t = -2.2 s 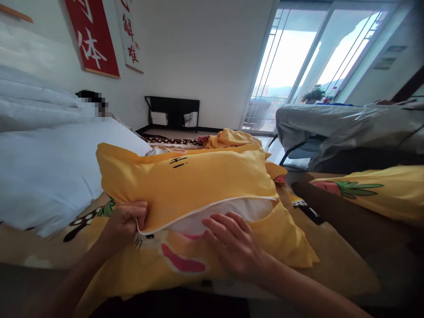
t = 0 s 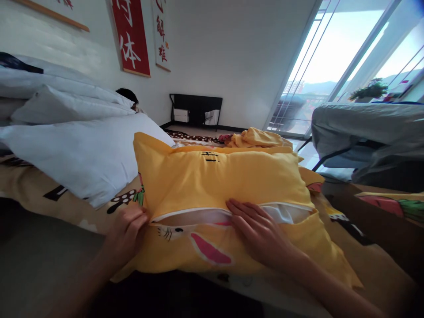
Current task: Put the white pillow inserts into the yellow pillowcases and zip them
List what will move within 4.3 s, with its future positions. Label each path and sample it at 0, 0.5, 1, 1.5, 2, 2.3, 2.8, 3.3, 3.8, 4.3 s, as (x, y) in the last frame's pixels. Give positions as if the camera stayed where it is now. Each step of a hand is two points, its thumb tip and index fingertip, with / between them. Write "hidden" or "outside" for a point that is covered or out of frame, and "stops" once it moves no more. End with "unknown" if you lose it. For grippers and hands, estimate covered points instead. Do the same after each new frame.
pillow in yellow bunny pillowcase: (222, 210) (235, 209) (237, 210) (239, 209) (239, 209) (238, 209) (236, 211) (236, 210) (232, 207) (228, 208)
left hand: (145, 220)/(149, 218) (141, 229)/(148, 226) (146, 228)/(156, 221) (145, 229)/(155, 225) (143, 229)/(148, 230) (142, 224)/(147, 231) (137, 223)/(142, 227) (133, 226)/(144, 230) (128, 223)/(136, 231) (131, 216)/(138, 219)
right hand: (240, 224)/(228, 217) (171, 241)/(163, 243) (167, 246)/(162, 243) (169, 231)/(161, 233) (158, 226)/(155, 228) (159, 226)/(157, 229) (174, 223)/(171, 228) (198, 224)/(197, 231) (209, 222)/(213, 230) (231, 218)/(230, 225)

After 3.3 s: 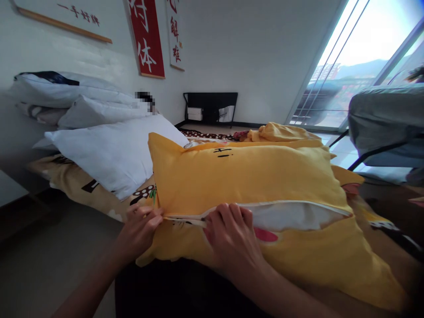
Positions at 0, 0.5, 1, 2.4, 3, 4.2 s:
pillow in yellow bunny pillowcase: (250, 208) (247, 205) (242, 206) (218, 204) (212, 203) (208, 206)
left hand: (152, 218)/(161, 222) (148, 215)/(154, 222) (150, 208)/(156, 212) (258, 247)/(261, 241) (246, 252)/(259, 252) (260, 265)/(268, 268)
right hand: (211, 220)/(211, 226) (222, 219)/(226, 227) (246, 216)/(244, 223) (301, 264)/(290, 255) (391, 271)/(398, 275) (368, 279)/(369, 262)

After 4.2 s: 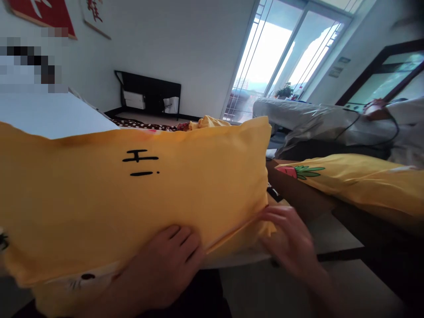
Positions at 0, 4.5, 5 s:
pillow in yellow bunny pillowcase: (136, 210) (170, 190) (177, 183)
right hand: (257, 228)/(258, 216) (228, 184)/(232, 186) (231, 142)/(235, 136)

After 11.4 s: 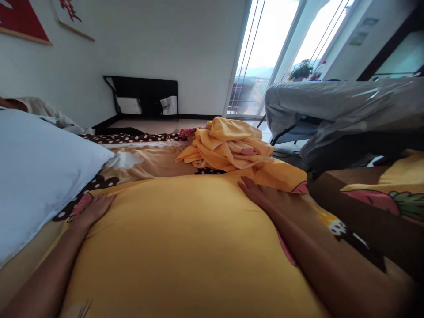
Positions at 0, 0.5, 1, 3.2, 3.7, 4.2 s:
pillow in yellow bunny pillowcase: (182, 256) (181, 255) (191, 260) (183, 248) (183, 267) outside

